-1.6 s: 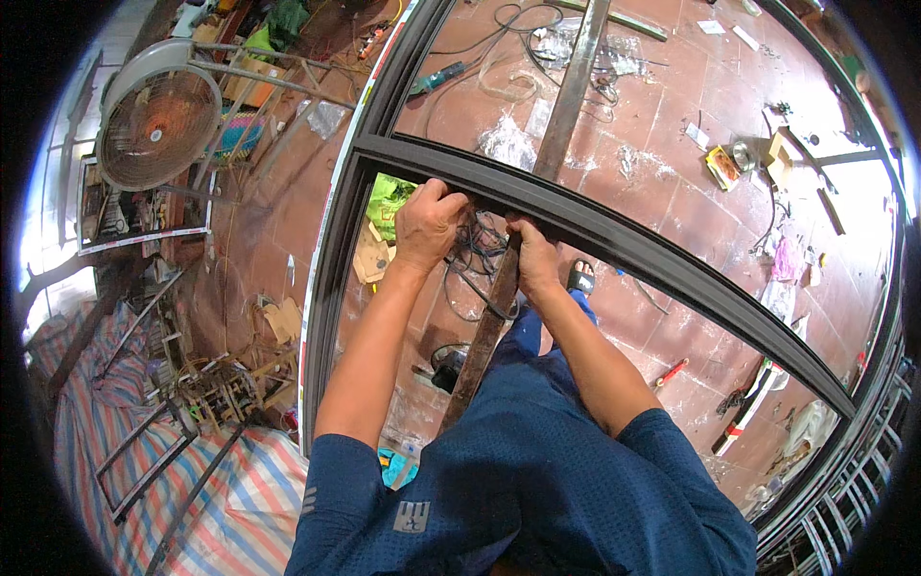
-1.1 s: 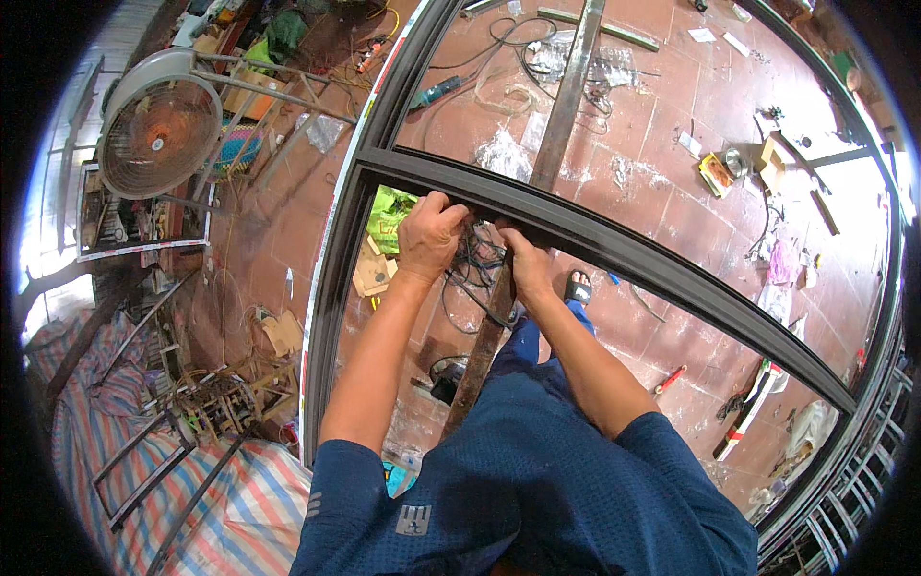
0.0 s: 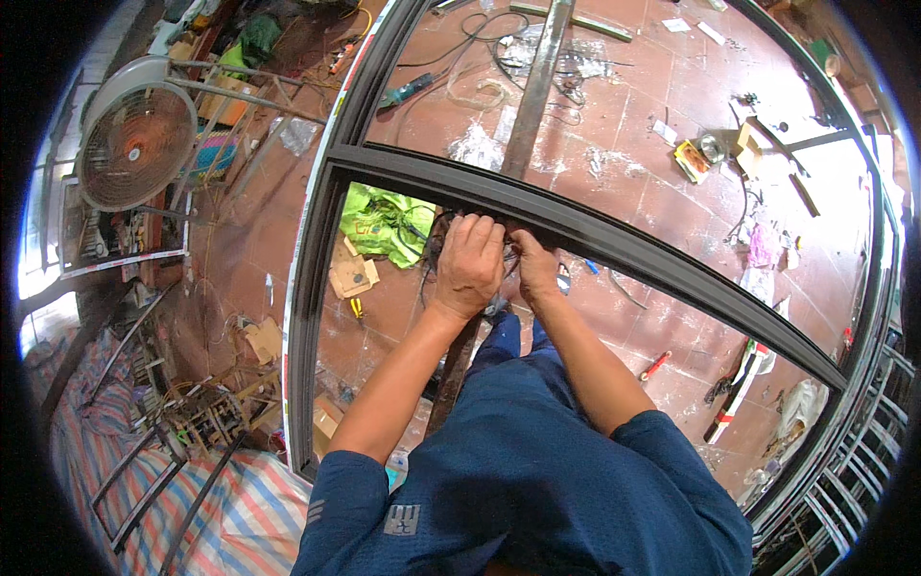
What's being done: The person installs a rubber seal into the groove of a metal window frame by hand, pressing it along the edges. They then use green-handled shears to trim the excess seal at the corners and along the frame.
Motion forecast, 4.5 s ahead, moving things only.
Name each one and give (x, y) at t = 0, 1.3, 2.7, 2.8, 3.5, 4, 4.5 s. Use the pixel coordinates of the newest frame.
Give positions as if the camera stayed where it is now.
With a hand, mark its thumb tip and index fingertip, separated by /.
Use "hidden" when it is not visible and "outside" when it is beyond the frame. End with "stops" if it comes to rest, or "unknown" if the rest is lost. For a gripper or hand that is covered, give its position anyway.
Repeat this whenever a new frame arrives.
black rubber seal strip: (507, 230) (493, 277) (388, 230) (393, 234) (408, 194) (421, 207) (418, 228)
left hand: (497, 244)/(500, 223) (485, 318)/(478, 309) (497, 342)/(500, 338) (454, 367)/(459, 366) (497, 234)/(490, 240) (489, 234)/(485, 236) (501, 231)/(487, 235)
right hand: (515, 236)/(509, 231) (535, 307)/(526, 274) (307, 64)/(290, 111) (331, 30)/(312, 67) (417, 121)/(426, 143) (406, 138)/(429, 156) (403, 143)/(424, 159)

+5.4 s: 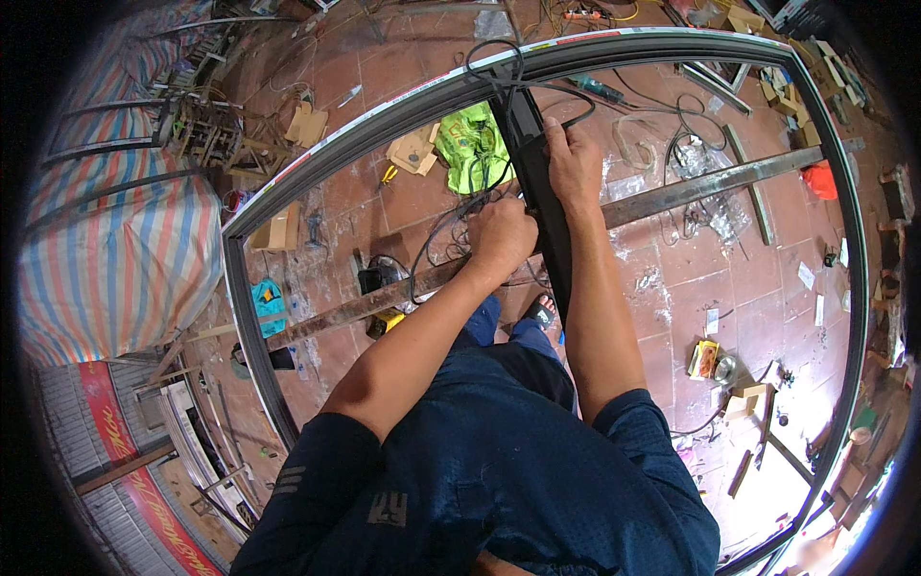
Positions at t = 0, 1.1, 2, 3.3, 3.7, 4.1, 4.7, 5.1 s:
black rubber seal strip: (492, 184) (493, 182) (499, 178) (507, 180) (533, 180) (538, 200) (473, 154) (502, 135)
left hand: (524, 218)/(515, 221) (511, 212)/(515, 213) (529, 195)/(526, 196) (549, 193)/(551, 187) (529, 194)/(512, 172) (538, 210)/(535, 188) (426, 147)/(430, 136) (475, 93)/(481, 87)
right hand: (550, 121)/(554, 147) (546, 121)/(554, 143) (499, 123)/(518, 87) (539, 186)/(556, 133) (544, 219)/(576, 159) (548, 225)/(579, 166) (509, 205)/(522, 195) (534, 194)/(523, 190)

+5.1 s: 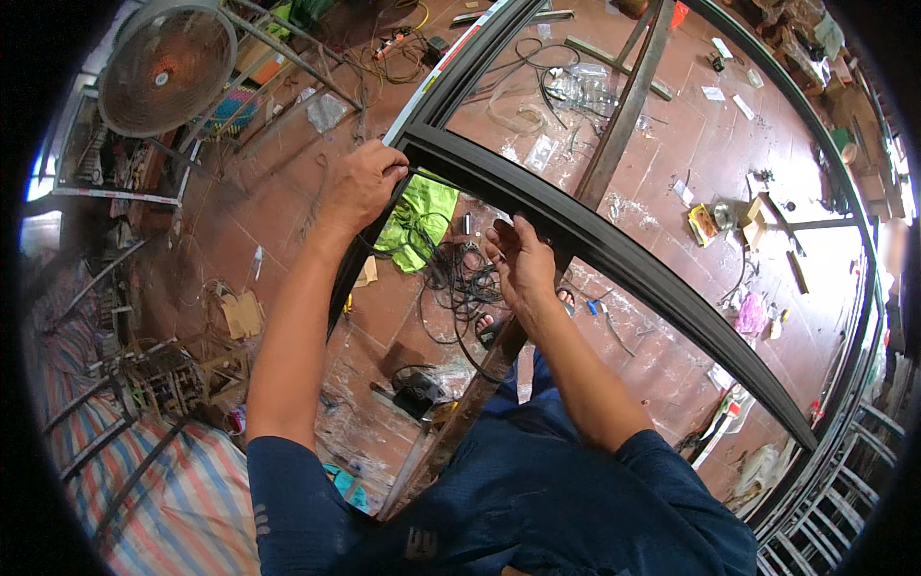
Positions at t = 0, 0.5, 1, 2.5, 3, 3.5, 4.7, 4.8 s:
black rubber seal strip: (455, 189) (455, 188) (453, 188) (452, 184) (449, 184) (446, 182) (428, 179) (426, 176)
left hand: (405, 168)/(404, 159) (414, 168)/(409, 163) (418, 174)/(411, 168) (415, 167)/(420, 166) (419, 168)/(422, 166) (420, 169)/(422, 171) (412, 175)/(416, 168) (408, 172)/(411, 165)
right hand: (518, 218)/(505, 222) (521, 221)/(509, 220) (520, 220)/(510, 217) (484, 203)/(474, 199) (480, 202)/(471, 199) (472, 196)/(459, 194) (441, 190)/(430, 191) (438, 188)/(427, 191)

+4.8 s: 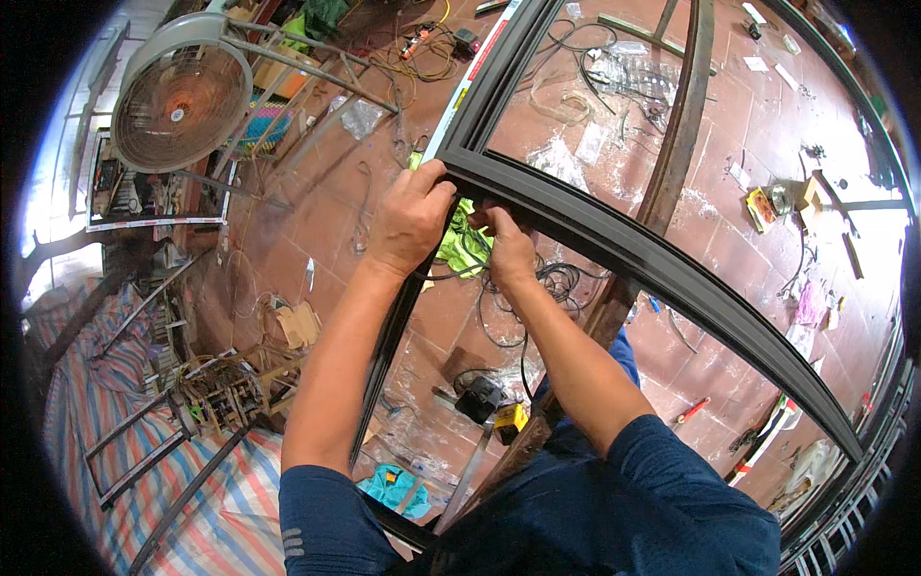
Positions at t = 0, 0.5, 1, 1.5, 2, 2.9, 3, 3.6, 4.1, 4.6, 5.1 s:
black rubber seal strip: (469, 197) (459, 194) (461, 189) (487, 198) (502, 202) (517, 212) (517, 213) (520, 214) (526, 216) (540, 222) (521, 283)
left hand: (447, 199)/(450, 191) (448, 189)/(450, 185) (449, 185)/(449, 184) (451, 184)/(449, 181) (452, 183)/(452, 185) (457, 182)/(454, 182) (459, 182)/(455, 182) (456, 180)/(454, 181) (458, 179)/(457, 180) (505, 212)/(499, 206) (590, 272)/(590, 253)
right hand: (484, 207)/(473, 210) (467, 195)/(458, 196) (469, 191)/(464, 189) (521, 215)/(512, 215) (564, 225)/(550, 228) (582, 233)/(574, 234) (581, 235)/(572, 236) (593, 235)/(579, 237) (612, 236)/(590, 232) (604, 235)/(589, 234) (695, 288)/(681, 288)

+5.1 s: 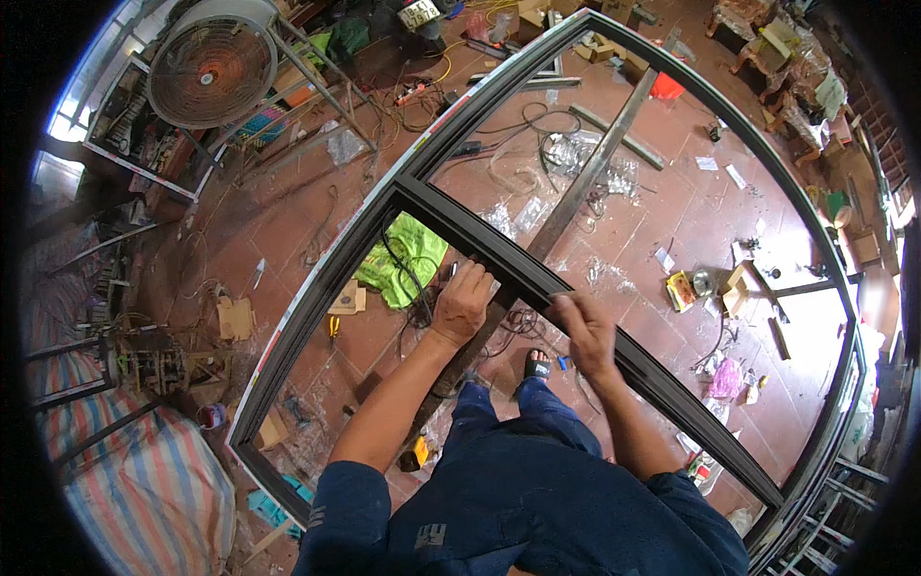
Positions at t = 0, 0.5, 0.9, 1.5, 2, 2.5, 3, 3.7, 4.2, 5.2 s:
black rubber seal strip: (432, 288) (428, 271) (437, 269) (460, 292) (412, 266) (412, 273) (425, 312) (471, 375) stops
green-handled shears: hidden hidden hidden hidden hidden hidden hidden outside outside (648, 570)
left hand: (486, 289)/(488, 274) (481, 281)/(480, 282) (491, 299)/(495, 290) (521, 335)/(525, 320) (463, 283)/(471, 267) (467, 275)/(480, 262) (528, 321)/(541, 302) (589, 359)/(612, 347) (642, 408)/(673, 395) (656, 423)/(668, 412)
right hand: (559, 298)/(552, 302) (578, 316)/(583, 308) (574, 320)/(580, 311) (573, 318)/(577, 308) (617, 415)/(617, 415) (585, 473)/(579, 476) (560, 498)/(554, 502) (565, 502)/(557, 499) outside outside/(700, 575)

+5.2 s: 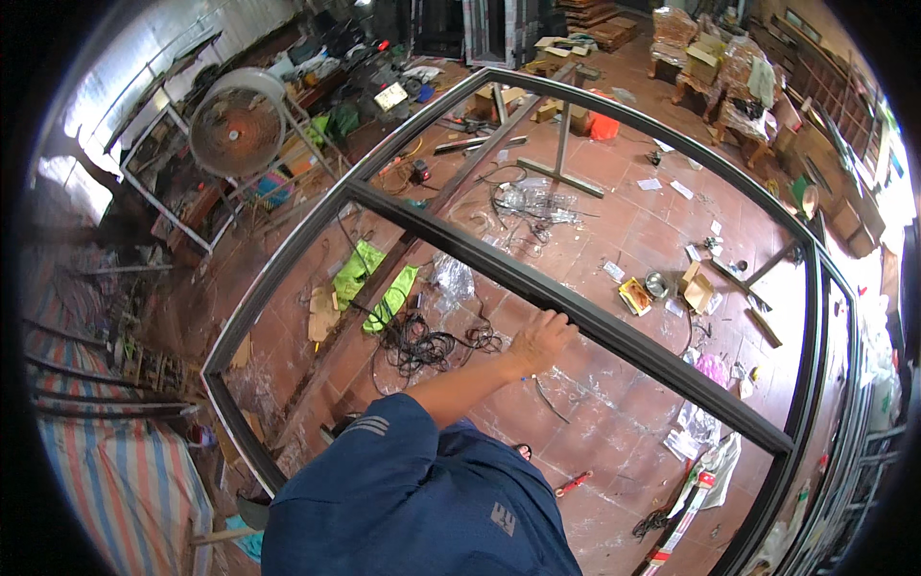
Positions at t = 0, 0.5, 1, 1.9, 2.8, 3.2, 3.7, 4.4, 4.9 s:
black rubber seal strip: (368, 300) (357, 239) (355, 230) (352, 232) (358, 223) (357, 229) (350, 242) (348, 242) (356, 246)
green-handled shears: (598, 524) (563, 384) (460, 273) (449, 231) (451, 237) (436, 238) (404, 254) (411, 269) (404, 291)
left hand: (565, 343)/(574, 328) (393, 228)/(388, 230) (364, 227)/(363, 233) (357, 226)/(349, 219) (352, 211)/(350, 207) (353, 202)/(349, 204) (352, 202)/(353, 205) (351, 203)/(348, 202) (349, 202)/(345, 201)
right hand: (698, 563)/(703, 561) (573, 400)/(576, 384) (475, 306)/(479, 302) (469, 248)/(451, 273) (470, 248)/(457, 275) (463, 237)/(447, 273) (424, 263)/(415, 289) (411, 297)/(411, 300) (393, 319)/(402, 319)

